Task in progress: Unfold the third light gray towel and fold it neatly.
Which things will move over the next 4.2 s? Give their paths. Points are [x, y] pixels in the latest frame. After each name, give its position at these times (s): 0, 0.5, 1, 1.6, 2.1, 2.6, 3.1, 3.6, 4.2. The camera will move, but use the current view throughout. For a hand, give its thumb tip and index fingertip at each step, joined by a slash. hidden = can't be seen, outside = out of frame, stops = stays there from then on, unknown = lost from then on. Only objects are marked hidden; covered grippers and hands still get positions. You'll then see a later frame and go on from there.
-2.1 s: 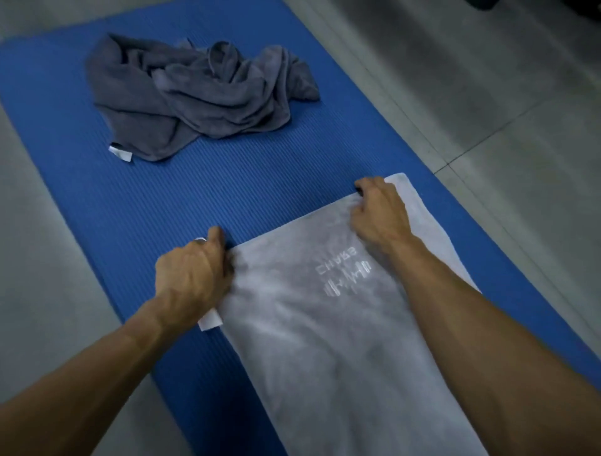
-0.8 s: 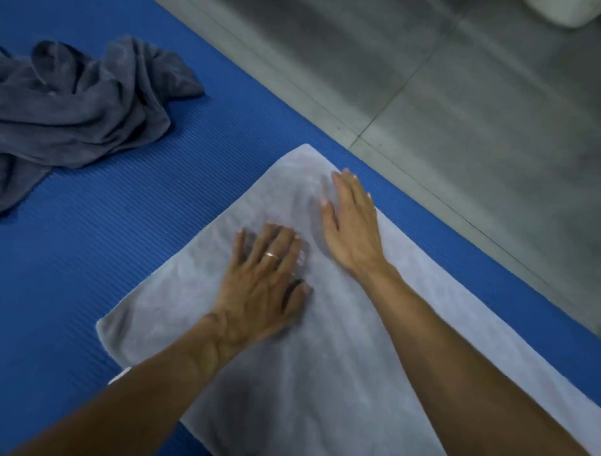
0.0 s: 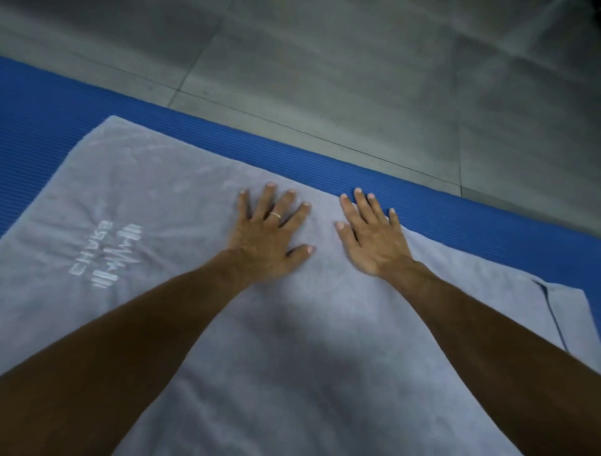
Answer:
light gray towel: [300, 338] [300, 338] [326, 318] [399, 365] [434, 384] [501, 397] [501, 397] [478, 389] [298, 330]
left hand: [312, 244]/[306, 198] [401, 287]/[382, 251] [516, 331]/[488, 293] [570, 311]/[579, 314] [579, 324]/[595, 332] outside outside outside [390, 229]/[407, 227]
right hand: [341, 223]/[346, 195] [436, 248]/[434, 218] [571, 276]/[557, 265] [586, 441]/[592, 439] outside outside outside outside [424, 383]/[424, 385]

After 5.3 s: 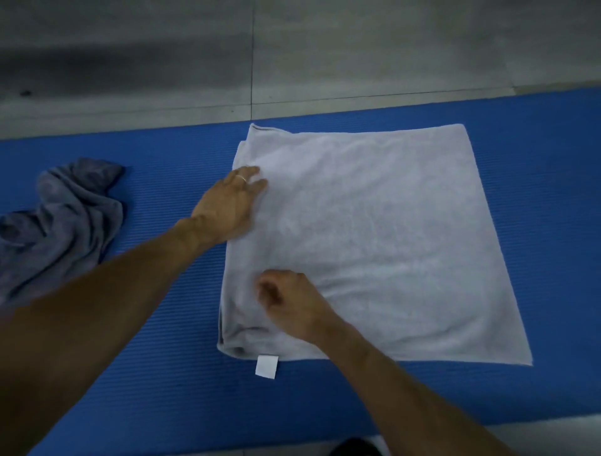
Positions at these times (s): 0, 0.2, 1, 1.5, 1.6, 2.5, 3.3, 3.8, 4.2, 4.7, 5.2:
light gray towel: [366, 244] [366, 244] [366, 244] [366, 244] [366, 244] [366, 244] [429, 238] [393, 230] [365, 239] [366, 227] [363, 235]
left hand: [248, 209]/[260, 181] [331, 285]/[335, 264] [417, 299]/[414, 278] [417, 215]/[402, 191] [417, 202]/[400, 168] [531, 271]/[482, 257] [492, 261]/[496, 266] [339, 235]/[331, 235] [301, 252]/[290, 250] [367, 229]/[323, 204] [387, 238]/[328, 200]
right hand: [261, 292]/[260, 302] [400, 312]/[394, 308] [482, 308]/[476, 283] [432, 216]/[425, 191] [429, 196]/[421, 168] [483, 174]/[452, 161] [548, 141]/[536, 145] [384, 103]/[375, 106] [334, 129]/[319, 127] [330, 145]/[316, 122] [393, 129]/[400, 109]

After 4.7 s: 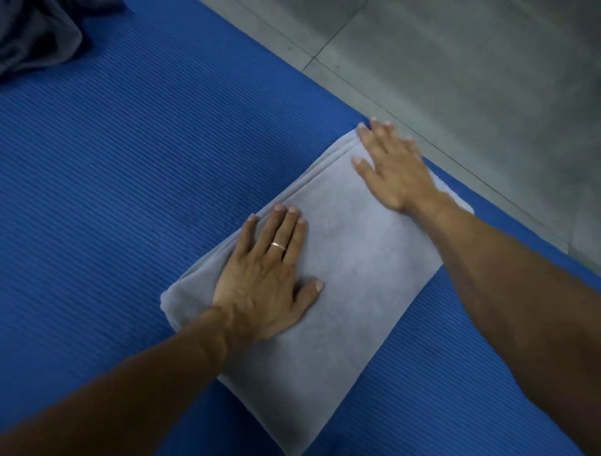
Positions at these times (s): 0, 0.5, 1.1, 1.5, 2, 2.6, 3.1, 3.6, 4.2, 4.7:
light gray towel: [324, 273] [317, 276] [383, 346] [392, 350] [396, 341] [394, 342] [399, 344] [399, 344] [397, 356] [430, 399]
left hand: [323, 276]/[299, 213] [335, 302]/[307, 213] [382, 445]/[393, 385] [307, 433]/[317, 365] [345, 378]/[324, 377] [328, 280]/[324, 264] [361, 343]/[347, 278] [354, 347]/[345, 281] [303, 303]/[276, 266] [344, 238]/[313, 280]
right hand: [357, 159]/[363, 126] [430, 195]/[452, 181] [506, 409]/[539, 402] outside/[472, 398] [475, 412]/[462, 407] [477, 326]/[474, 313] [377, 335]/[382, 293] [461, 365]/[464, 314] [307, 376]/[333, 317] [301, 337]/[318, 311]

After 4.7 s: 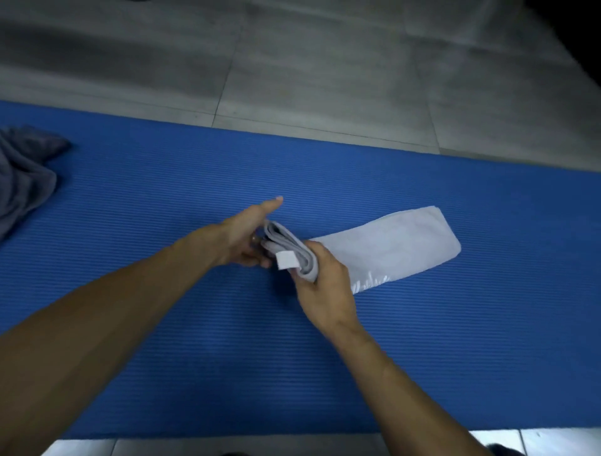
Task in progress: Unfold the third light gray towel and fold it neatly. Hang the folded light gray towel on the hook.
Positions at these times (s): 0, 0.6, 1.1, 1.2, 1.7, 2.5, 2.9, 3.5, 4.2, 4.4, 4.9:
light gray towel: [366, 252] [403, 247] [406, 248] [404, 247] [402, 248] [371, 207] [489, 200] hidden hidden hidden hidden
left hand: [284, 202]/[283, 238] [382, 258]/[368, 239] [391, 280]/[398, 261] [387, 290]/[399, 265] [382, 304]/[397, 261] [349, 212]/[336, 195] [426, 244]/[397, 232] unknown
right hand: [290, 264]/[291, 246] [435, 222]/[431, 217] [444, 231]/[446, 228] [456, 230]/[462, 211] [431, 230]/[423, 203] [388, 212]/[393, 194] [515, 217]/[546, 201] unknown

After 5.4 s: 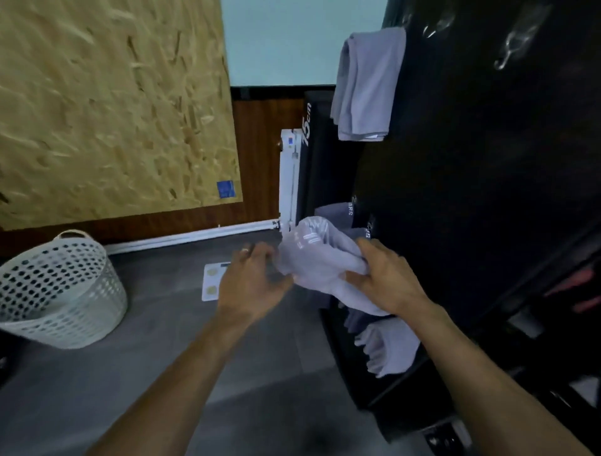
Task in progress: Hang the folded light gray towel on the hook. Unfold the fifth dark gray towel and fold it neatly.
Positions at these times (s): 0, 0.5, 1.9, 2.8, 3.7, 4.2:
light gray towel: [327, 263] [330, 204] [392, 93] [381, 81] stops
left hand: [294, 273]/[275, 252] [323, 193]/[318, 179] [408, 54]/[418, 55] [389, 64]/[422, 42] [241, 141]/[242, 137] [231, 290]/[223, 276]
right hand: [342, 269]/[351, 257] [327, 172]/[325, 168] [437, 56]/[440, 39] [397, 56]/[435, 41] [261, 128]/[270, 119] [236, 252]/[236, 233]

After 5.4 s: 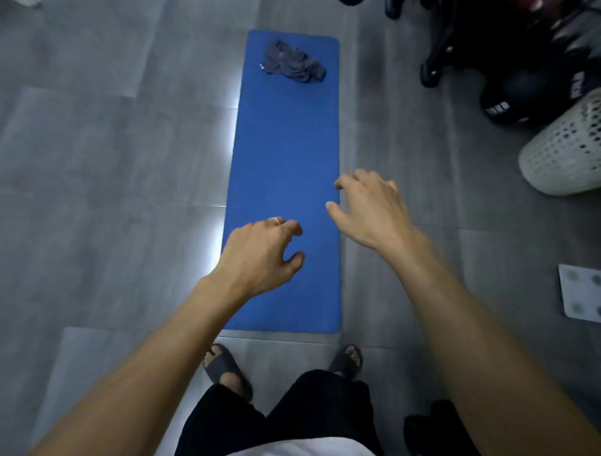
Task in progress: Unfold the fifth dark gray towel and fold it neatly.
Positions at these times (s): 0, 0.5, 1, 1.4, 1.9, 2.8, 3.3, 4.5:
dark gray towel: [292, 62] [292, 62] [292, 62] [292, 62] [292, 62] [286, 57] [287, 99] [292, 151]
left hand: [304, 251]/[300, 229] [45, 177]/[53, 162] [16, 15]/[25, 12] outside outside [288, 62]/[289, 57] [296, 98]/[296, 95] [288, 178]/[301, 182]
right hand: [327, 201]/[338, 184] [77, 125]/[96, 112] outside outside outside [299, 61]/[298, 66] [303, 108]/[309, 117] [284, 201]/[287, 202]

